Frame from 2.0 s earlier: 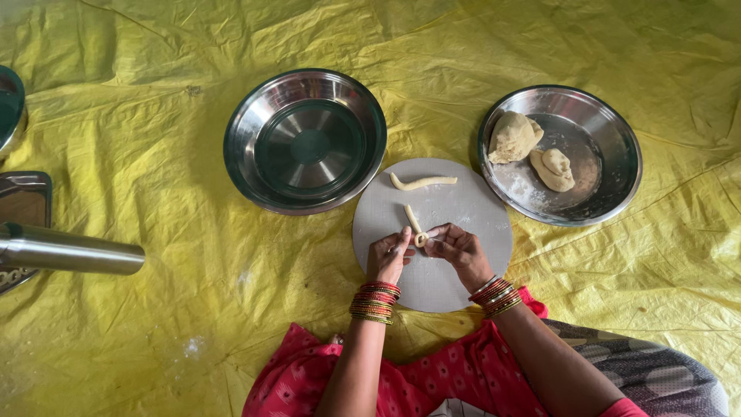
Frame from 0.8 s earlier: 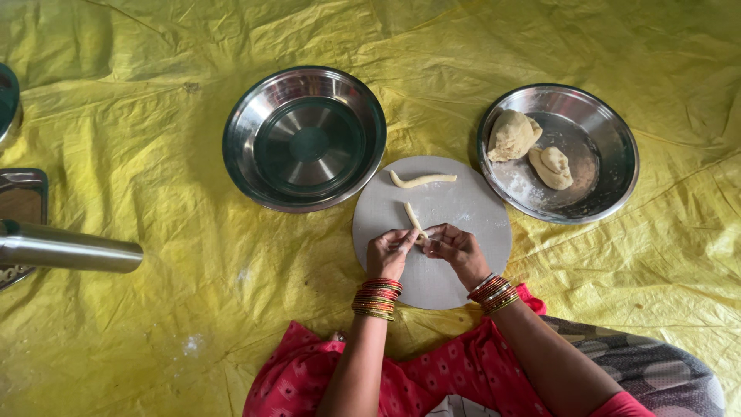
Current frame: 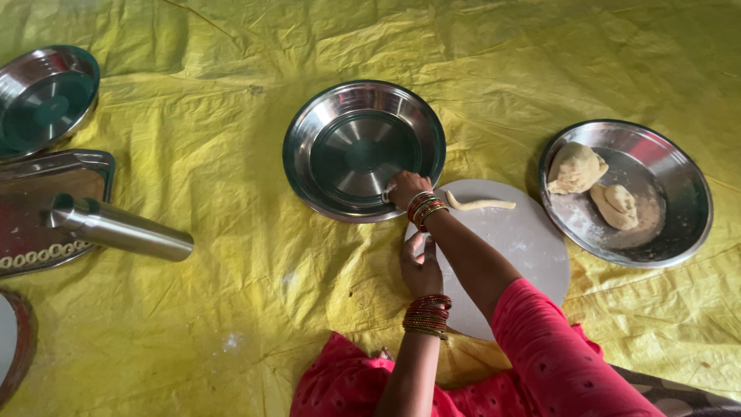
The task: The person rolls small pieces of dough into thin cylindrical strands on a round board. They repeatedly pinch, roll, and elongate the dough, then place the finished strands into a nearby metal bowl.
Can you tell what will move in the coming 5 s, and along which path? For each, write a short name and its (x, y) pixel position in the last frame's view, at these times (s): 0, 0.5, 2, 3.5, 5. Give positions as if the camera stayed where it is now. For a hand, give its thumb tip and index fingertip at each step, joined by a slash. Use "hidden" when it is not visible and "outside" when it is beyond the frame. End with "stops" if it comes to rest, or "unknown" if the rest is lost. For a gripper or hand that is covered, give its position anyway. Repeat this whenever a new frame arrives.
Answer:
small thin dough scrap: (495, 270) (495, 270) (500, 262) (501, 251) (491, 250)
left hand: (429, 238)/(420, 232) (432, 241)/(424, 230) (480, 270)/(481, 257) (486, 257)/(488, 254) (477, 255)/(478, 255)
right hand: (389, 195)/(388, 189) (473, 219)/(475, 208) (507, 263)/(500, 252) (494, 264)/(492, 252) (502, 257)/(497, 241)

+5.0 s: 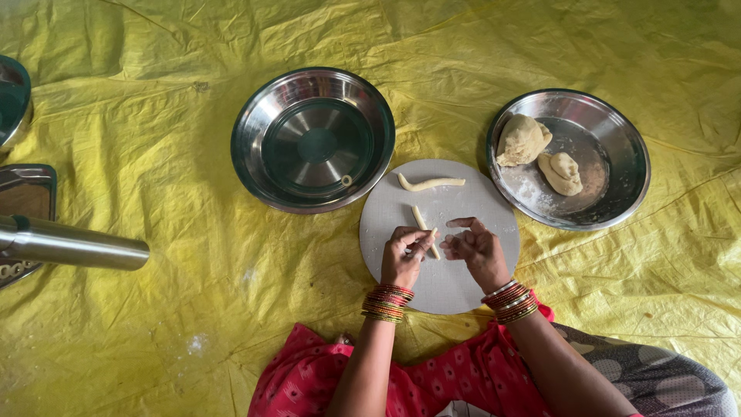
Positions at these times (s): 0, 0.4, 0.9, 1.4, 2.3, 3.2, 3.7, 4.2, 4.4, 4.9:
straight dough strand: (425, 229) (425, 229) (425, 229) (425, 229) (425, 229) (425, 229) (422, 234) (430, 237) (448, 244) hidden
small thin dough scrap: (433, 234) (438, 234) (437, 237) (438, 237) (443, 238) (443, 252) hidden hidden hidden hidden
left hand: (431, 239)/(434, 239) (430, 237)/(437, 240) (432, 236)/(438, 242) (435, 236)/(438, 240) (439, 237)/(434, 233) (410, 250)/(400, 243) (375, 242)/(365, 235) (381, 251)/(368, 241) (382, 251)/(368, 238) (387, 255)/(371, 240)
right hand: (455, 239)/(450, 224) (444, 248)/(443, 221) (441, 249)/(443, 233) (445, 249)/(446, 239) (451, 244)/(449, 234) (449, 243)/(445, 235) (437, 242)/(432, 237) (448, 245)/(441, 238) (467, 247)/(459, 238) (435, 258)/(421, 243)

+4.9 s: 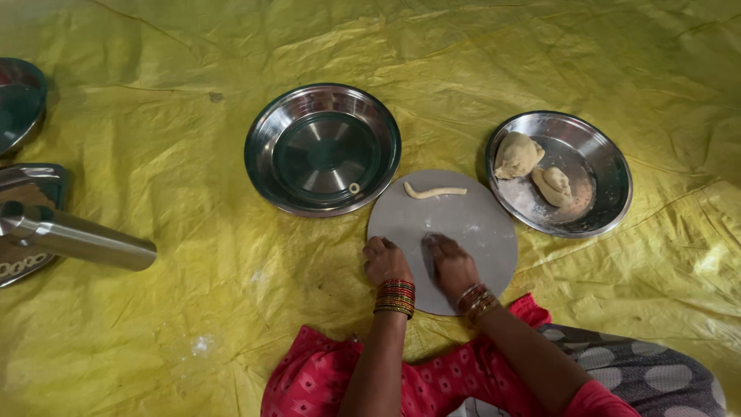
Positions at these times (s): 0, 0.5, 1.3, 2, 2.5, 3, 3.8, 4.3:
straight dough strand: hidden hidden hidden (420, 240) (423, 236) (445, 215) (451, 260) (439, 273)
left hand: (393, 253)/(378, 240) (389, 246)/(378, 241) (396, 258)/(380, 239) (388, 245)/(379, 237) (389, 243)/(380, 239) (387, 247)/(380, 245) (384, 242)/(376, 211) (382, 244)/(368, 206)
right hand: (438, 256)/(425, 241) (406, 221)/(441, 195) (398, 253)/(425, 221) (408, 253)/(437, 223) (414, 245)/(446, 217) (443, 200)/(482, 179) (397, 226)/(423, 195) (392, 264)/(401, 223)

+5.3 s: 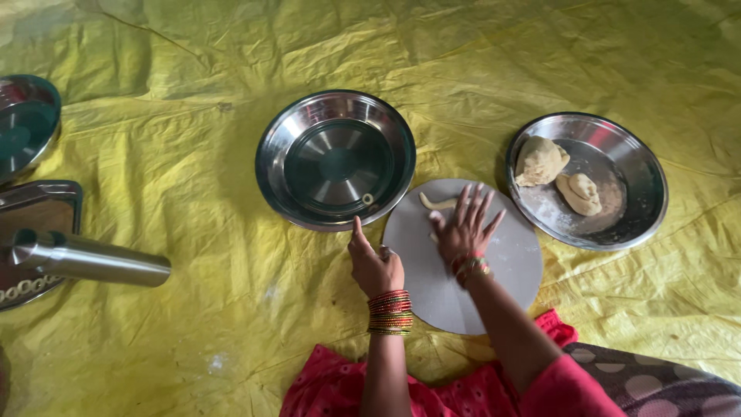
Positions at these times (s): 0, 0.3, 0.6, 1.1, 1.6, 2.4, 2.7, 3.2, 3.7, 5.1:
straight dough strand: (458, 297) (459, 298) (446, 246) (448, 269) (449, 291) (472, 259) (490, 242) (497, 247) (499, 251) (449, 269)
left hand: (380, 248)/(351, 216) (387, 246)/(367, 219) (392, 244)/(382, 225) (399, 247)/(392, 236) (410, 269)/(400, 241) (411, 272)/(402, 241) (410, 271)/(403, 243) (409, 271)/(404, 244) (409, 271)/(404, 244) (406, 256)/(405, 231)
right hand: (430, 212)/(468, 185) (409, 274)/(422, 236) (437, 219)/(477, 191) (428, 230)/(461, 196) (418, 284)/(449, 247) (438, 286)/(476, 254) (477, 238)/(519, 219) (483, 245)/(527, 228) (484, 252)/(531, 239) (426, 267)/(423, 253)

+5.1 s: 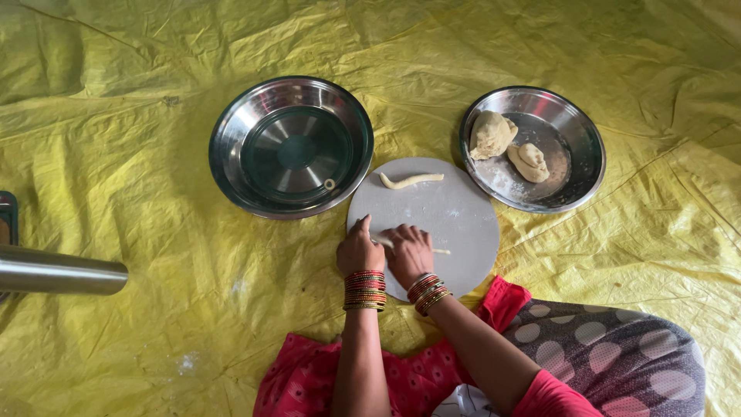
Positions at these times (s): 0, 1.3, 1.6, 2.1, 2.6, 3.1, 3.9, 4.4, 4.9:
straight dough strand: (411, 246) (405, 261) (413, 242) (410, 249) (415, 271) (422, 262) (408, 218) (412, 199) (412, 241)
left hand: (370, 237)/(366, 213) (355, 219)/(322, 194) (355, 217)/(322, 195) (355, 219)/(326, 196) (358, 222)/(329, 198) (360, 223)/(332, 199) (368, 227)/(354, 205) (370, 229)/(354, 207) (364, 229)/(352, 205)
right hand: (389, 247)/(385, 234) (392, 271)/(399, 232) (381, 232)/(412, 199) (389, 250)/(416, 213) (400, 288)/(426, 248) (412, 273)/(439, 236) (454, 230)/(479, 192) (430, 231)/(453, 194) (417, 194)/(445, 154)

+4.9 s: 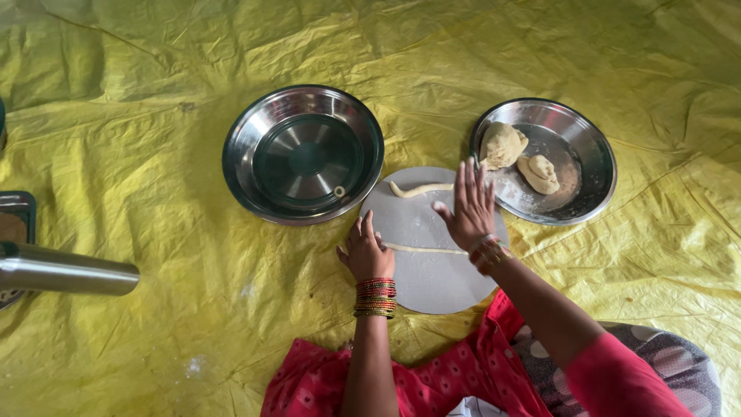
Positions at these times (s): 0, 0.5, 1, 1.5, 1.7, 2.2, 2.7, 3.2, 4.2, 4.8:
straight dough strand: (426, 250) (426, 277) (425, 277) (427, 240) (421, 241) (424, 244) (430, 243) (391, 232) (389, 216) (389, 216)
short thin dough strand: hidden hidden hidden hidden hidden hidden hidden (449, 250) (444, 260) (437, 264)
left hand: (378, 236)/(367, 212) (381, 235)/(367, 211) (385, 232)/(367, 213) (387, 233)/(366, 214) (390, 233)/(369, 215) (403, 247)/(396, 230) (415, 248)/(417, 244) (406, 231)/(406, 227) (430, 247)/(434, 250) (425, 266)/(425, 261)
right hand: (432, 203)/(462, 165) (403, 269)/(425, 228) (403, 259)/(429, 223) (422, 191)/(448, 153) (424, 224)/(448, 186) (436, 213)/(449, 185) (451, 245)/(449, 235) (456, 249)/(449, 246) (443, 250)/(433, 253) (459, 266)/(452, 258)

